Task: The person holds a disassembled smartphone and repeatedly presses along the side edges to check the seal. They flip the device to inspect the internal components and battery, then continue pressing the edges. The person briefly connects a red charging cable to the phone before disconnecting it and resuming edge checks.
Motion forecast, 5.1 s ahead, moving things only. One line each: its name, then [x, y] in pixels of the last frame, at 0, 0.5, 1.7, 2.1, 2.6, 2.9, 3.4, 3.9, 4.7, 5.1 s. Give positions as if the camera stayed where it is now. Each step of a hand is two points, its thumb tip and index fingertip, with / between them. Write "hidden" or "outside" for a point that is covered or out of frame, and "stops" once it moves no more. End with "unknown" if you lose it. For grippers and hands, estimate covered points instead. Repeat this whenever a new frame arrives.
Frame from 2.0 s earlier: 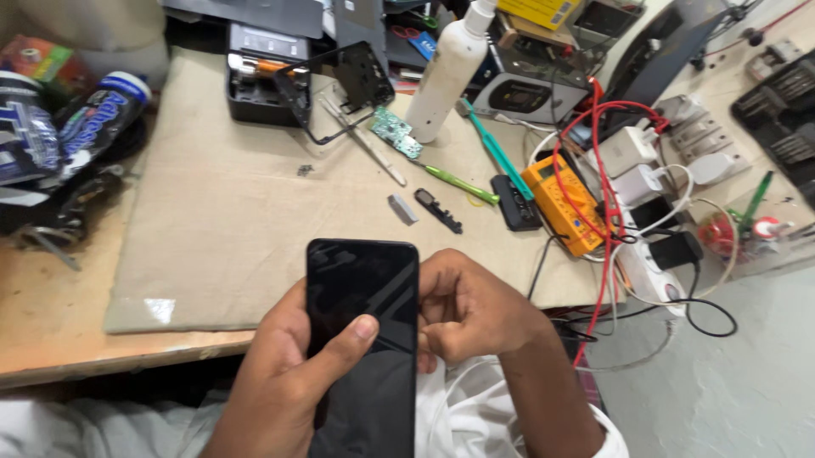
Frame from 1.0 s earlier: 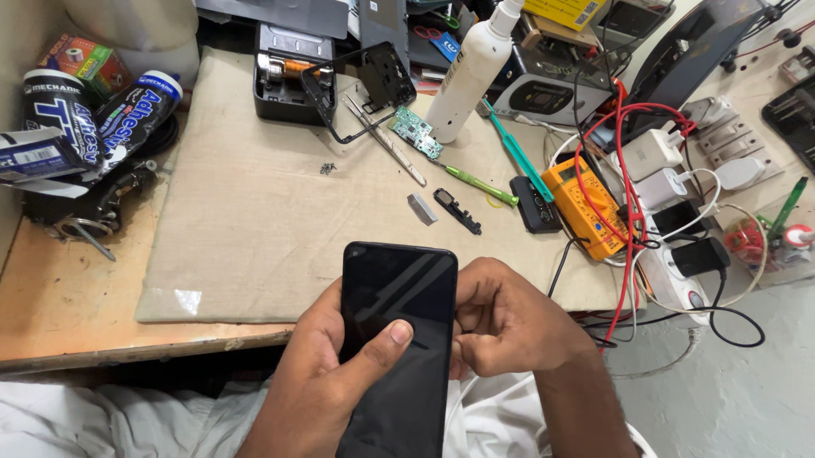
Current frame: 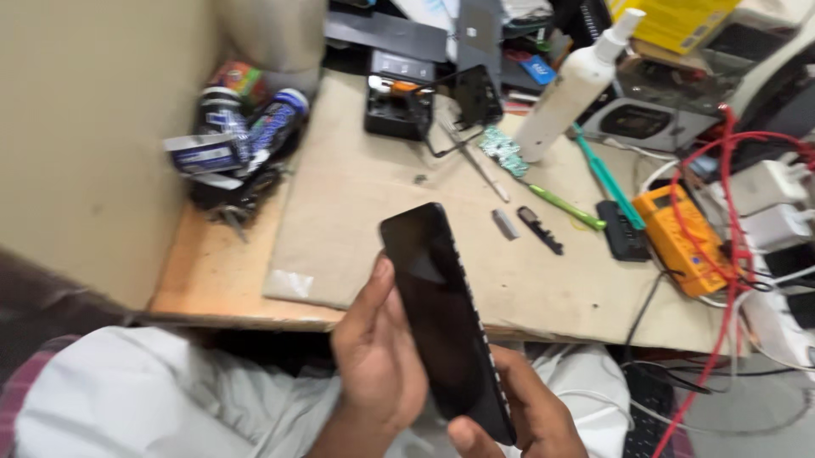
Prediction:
black smartphone with open back: [446, 321] [422, 317] [483, 354] [491, 358] [498, 372] [522, 368] [510, 368] [515, 375] [468, 396] [443, 436]
left hand: [381, 273]/[411, 237] [349, 269]/[467, 230] [499, 380]/[540, 333] [498, 366]/[555, 296] [518, 422]/[563, 305] [528, 375]/[554, 322] [499, 319]/[516, 321] [504, 331]/[514, 316] [436, 404]/[457, 381] outside/[499, 441]
right hand: [462, 425]/[465, 356] [416, 404]/[444, 327] [526, 333]/[538, 318] [532, 347]/[527, 309] [539, 352]/[535, 327] [581, 339]/[592, 295] [539, 319]/[515, 294] [536, 329]/[510, 298] [488, 366]/[463, 335] outside

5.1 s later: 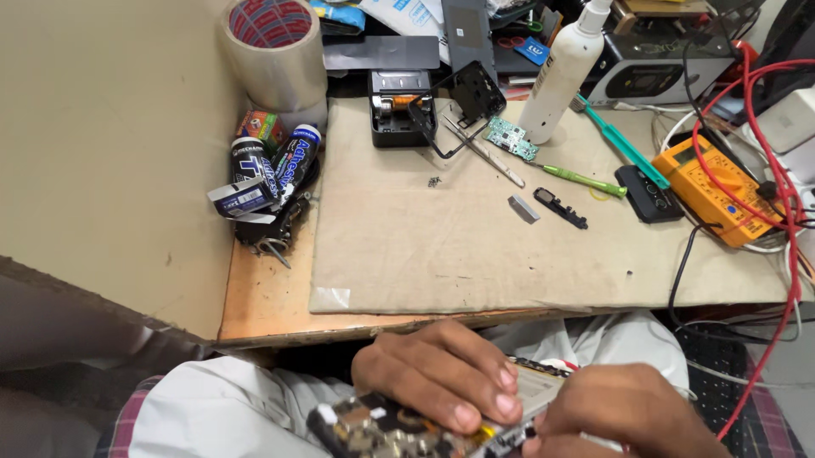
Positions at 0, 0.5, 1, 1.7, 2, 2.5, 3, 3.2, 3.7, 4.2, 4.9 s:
black smartphone with open back: [439, 417] [514, 409] [523, 414] [524, 413] [526, 415] [526, 411] [530, 414] [530, 414] [517, 409] [467, 440] [468, 427]
left hand: [455, 438]/[474, 413] outside/[500, 454] outside outside outside outside outside outside outside/[527, 452] [510, 454]/[522, 422] [466, 421]/[517, 400]
right hand: outside/[534, 455] outside outside outside outside outside outside outside outside outside/[586, 448] [552, 422]/[568, 400]

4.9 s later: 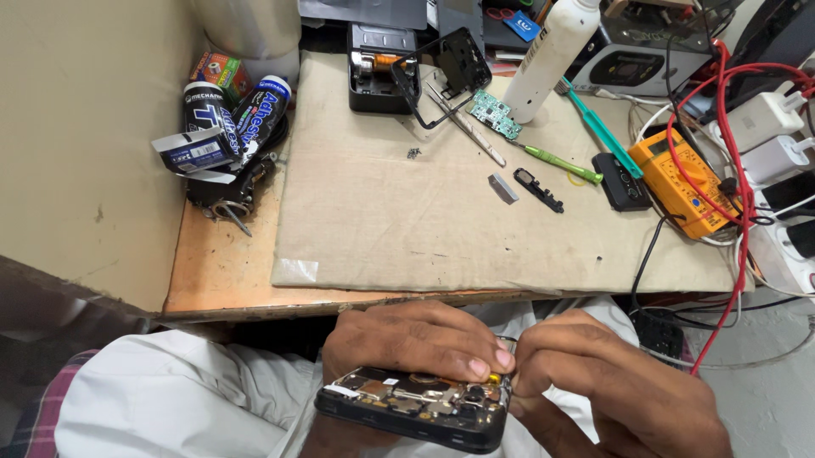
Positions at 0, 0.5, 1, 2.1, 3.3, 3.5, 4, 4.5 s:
black smartphone with open back: [420, 397] [424, 402] [427, 401] [427, 392] [438, 299] [435, 286] [413, 276] [419, 275]
left hand: [418, 391]/[471, 370] [453, 398]/[479, 371] [447, 390]/[481, 371] [463, 386]/[486, 367] [472, 311]/[466, 288] [463, 285]/[462, 277] [431, 271]/[431, 257] [439, 267]/[440, 256]
right hand: [503, 392]/[521, 371] [505, 399]/[519, 374] [508, 399]/[523, 378] [507, 394]/[522, 365] [502, 317]/[505, 303] [486, 287]/[488, 286] [459, 264]/[467, 269] [463, 263]/[470, 266]

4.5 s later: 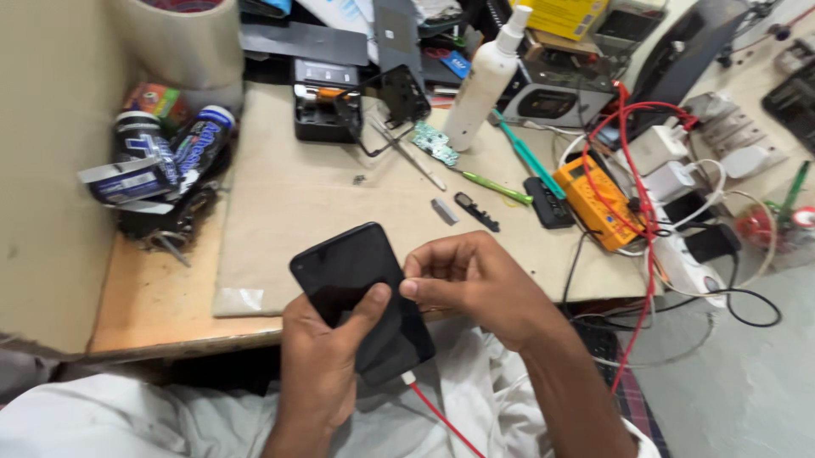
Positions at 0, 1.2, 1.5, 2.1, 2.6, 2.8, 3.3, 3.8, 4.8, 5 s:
black smartphone with open back: [363, 303] [367, 303] [367, 303] [369, 302] [370, 300] [370, 300] [373, 301] [356, 294] [376, 374] [370, 361]
red charging cable: [648, 290] [648, 290] [648, 290] [648, 290] [648, 290] [648, 290] [648, 290] [647, 301] [640, 271] [640, 271]
left hand: [383, 294]/[384, 283] [388, 289]/[391, 283] [388, 291]/[390, 283] [389, 287]/[391, 282] [389, 286]/[392, 281] [389, 287]/[391, 282] [388, 286]/[385, 274] [345, 272]/[349, 251] [340, 367]/[359, 342] [326, 351]/[347, 325]
right hand: [405, 288]/[413, 291] [409, 289]/[416, 289] [409, 287]/[415, 288] [410, 285]/[416, 286] [410, 285]/[416, 284] [413, 285]/[416, 284] [437, 298]/[427, 285] [433, 374]/[442, 351] [502, 285]/[498, 276] [509, 203]/[516, 190]

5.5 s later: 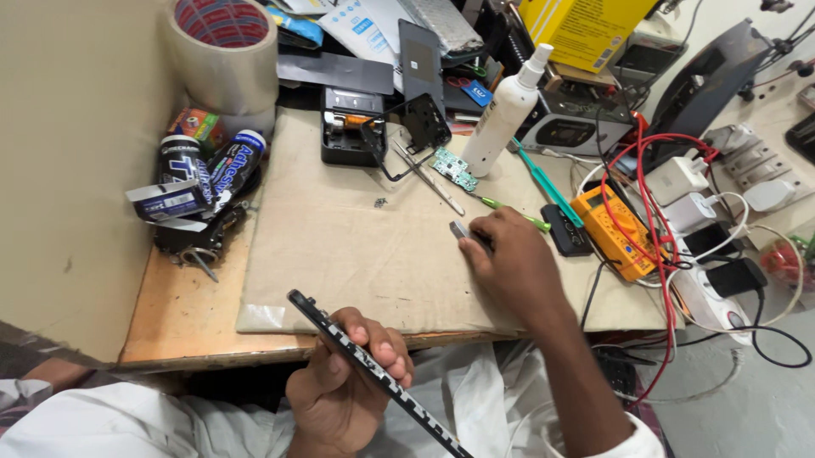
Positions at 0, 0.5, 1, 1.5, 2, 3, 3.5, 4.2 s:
black smartphone with open back: [379, 375] [361, 374] [383, 367] [391, 367] [397, 371] [393, 366] [389, 359] [388, 353]
teal toothbrush: [548, 184] [548, 184] [557, 193] [527, 206] stops
left hand: [334, 354]/[360, 341] [319, 356]/[341, 341] [342, 346]/[361, 331] [370, 347]/[392, 335] [386, 346]/[399, 319] [385, 340]/[391, 319] [383, 334]/[388, 319] [385, 331]/[386, 317]
right hand: [465, 244]/[473, 230] [562, 207]/[565, 190] [560, 219]/[567, 188] [432, 367]/[435, 372] [428, 369]/[437, 376] [436, 369]/[443, 369] [435, 361]/[437, 361] [433, 353]/[439, 355]

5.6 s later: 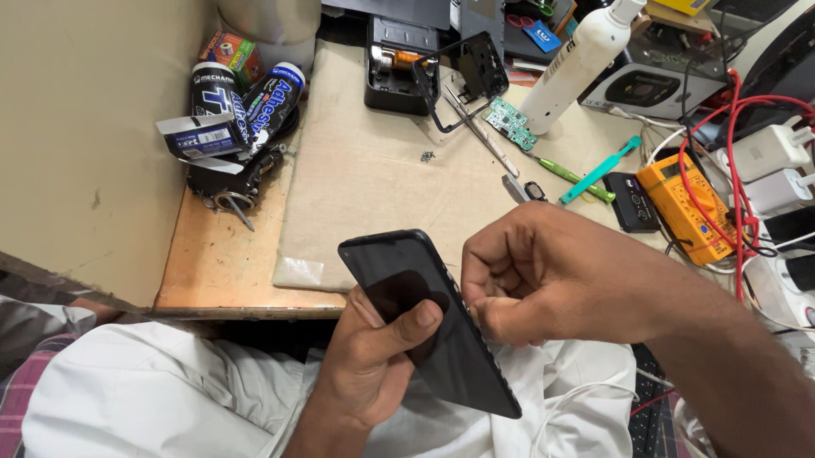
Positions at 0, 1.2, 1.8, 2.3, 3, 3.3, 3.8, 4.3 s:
black smartphone with open back: [430, 323] [461, 375] [364, 409] [389, 396] [396, 379] [396, 379] [397, 383] [395, 376]
left hand: [435, 307]/[426, 297] [404, 443]/[414, 457] [384, 432]/[402, 427] [395, 405]/[393, 400] [411, 419]/[422, 380] [408, 413]/[419, 378] [426, 422]/[421, 380] [420, 410]/[422, 373]
right hand: [487, 332]/[497, 329] [508, 423]/[495, 399] [512, 437]/[472, 410] [469, 425]/[467, 411] [496, 412]/[492, 402] [491, 411]/[492, 400] [494, 417]/[497, 399] [490, 408]/[483, 382]

